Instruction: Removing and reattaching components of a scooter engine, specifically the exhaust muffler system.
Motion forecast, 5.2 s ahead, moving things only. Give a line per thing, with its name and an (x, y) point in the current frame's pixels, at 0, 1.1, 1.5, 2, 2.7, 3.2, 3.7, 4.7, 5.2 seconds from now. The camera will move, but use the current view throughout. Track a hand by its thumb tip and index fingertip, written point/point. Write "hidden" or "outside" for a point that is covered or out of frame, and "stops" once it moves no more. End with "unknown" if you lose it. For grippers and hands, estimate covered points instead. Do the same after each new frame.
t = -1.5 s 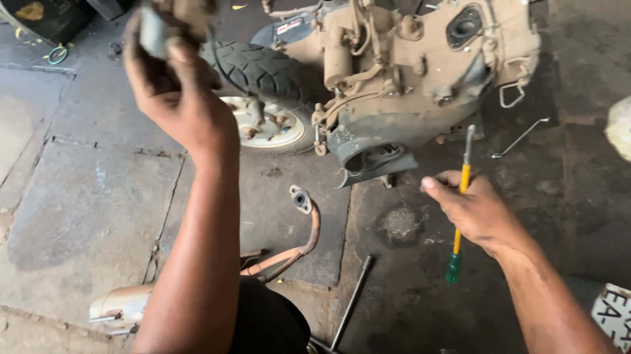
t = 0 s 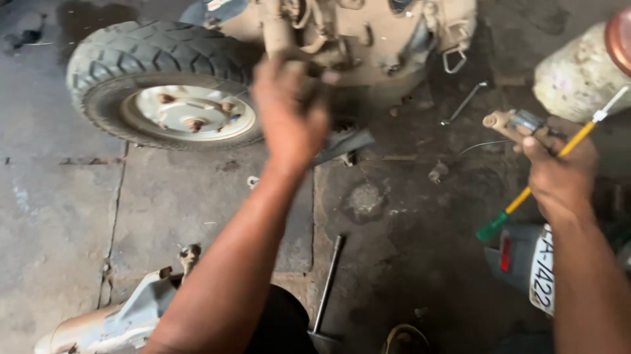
yellow screwdriver with green handle: (554, 162) (481, 180) (386, 240) (384, 251) (384, 251) (384, 251) (384, 251) (384, 251) (392, 222)
ignition coil with cable and plug cap: (523, 126) (477, 164) (467, 174) stops
left hand: (335, 78)/(316, 74) (252, 123)/(280, 128) (260, 118)/(297, 123) (258, 118)/(295, 130) (277, 121)/(295, 138) (286, 129)/(295, 131) (388, 59)/(389, 47) (373, 44)/(366, 33) unknown
right hand: (527, 143)/(543, 126) (441, 201)/(455, 193) (398, 204)/(406, 201) (363, 119)/(340, 100) (430, 93)/(392, 88) (437, 76)/(428, 63) (404, 81)/(407, 61) (414, 95)/(415, 80) (397, 196)/(399, 200)

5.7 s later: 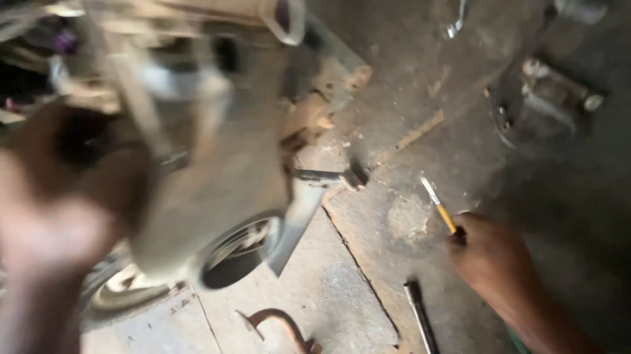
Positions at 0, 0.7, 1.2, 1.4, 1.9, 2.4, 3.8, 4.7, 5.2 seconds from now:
yellow screwdriver with green handle: (465, 251) (408, 321) outside outside outside (232, 344) (233, 333) (247, 341) (267, 324)
right hand: (451, 233)/(457, 225) outside/(457, 343) outside outside outside outside/(317, 352) outside outside outside

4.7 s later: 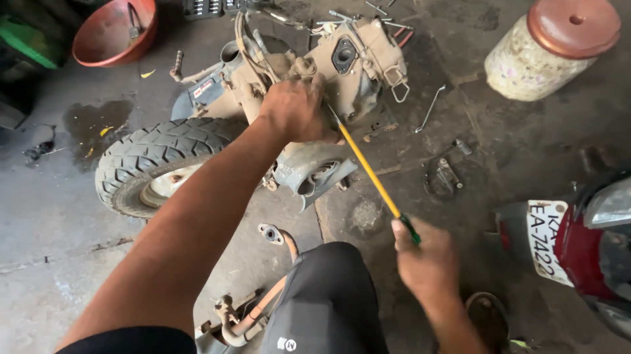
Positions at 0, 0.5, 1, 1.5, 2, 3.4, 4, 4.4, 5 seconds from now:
yellow screwdriver with green handle: (375, 180) (369, 185) (374, 188) (378, 183) (371, 179) (365, 189) (371, 192) (382, 195) (403, 183)
left hand: (340, 142)/(315, 71) (340, 142)/(315, 69) (342, 145)/(311, 74) (339, 148)/(311, 75) (338, 147)/(311, 74) (355, 156)/(365, 158) (347, 156)/(349, 141) (319, 110)/(316, 109) (338, 101)/(326, 113)
right hand: (395, 227)/(384, 232) (425, 225)/(404, 224) (393, 222)/(385, 222) (400, 225)/(390, 229) (391, 226)/(407, 215) (371, 204)/(372, 206) (369, 198)/(365, 203) (375, 210)/(378, 210) (392, 192)/(400, 198)

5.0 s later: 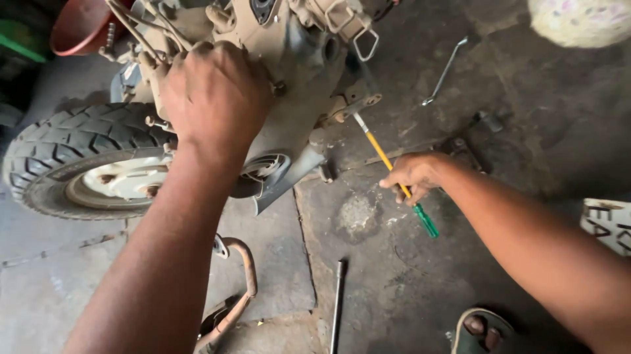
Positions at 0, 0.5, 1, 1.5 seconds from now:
yellow screwdriver with green handle: (394, 174) (414, 188) (376, 171) (329, 192)
left hand: (246, 65)/(236, 85) (375, 216)/(366, 221) (405, 224)/(406, 222) (359, 236)/(362, 255)
right hand: (380, 186)/(392, 193) (396, 188)/(408, 202) (357, 145)/(360, 157) (318, 101)/(317, 90)

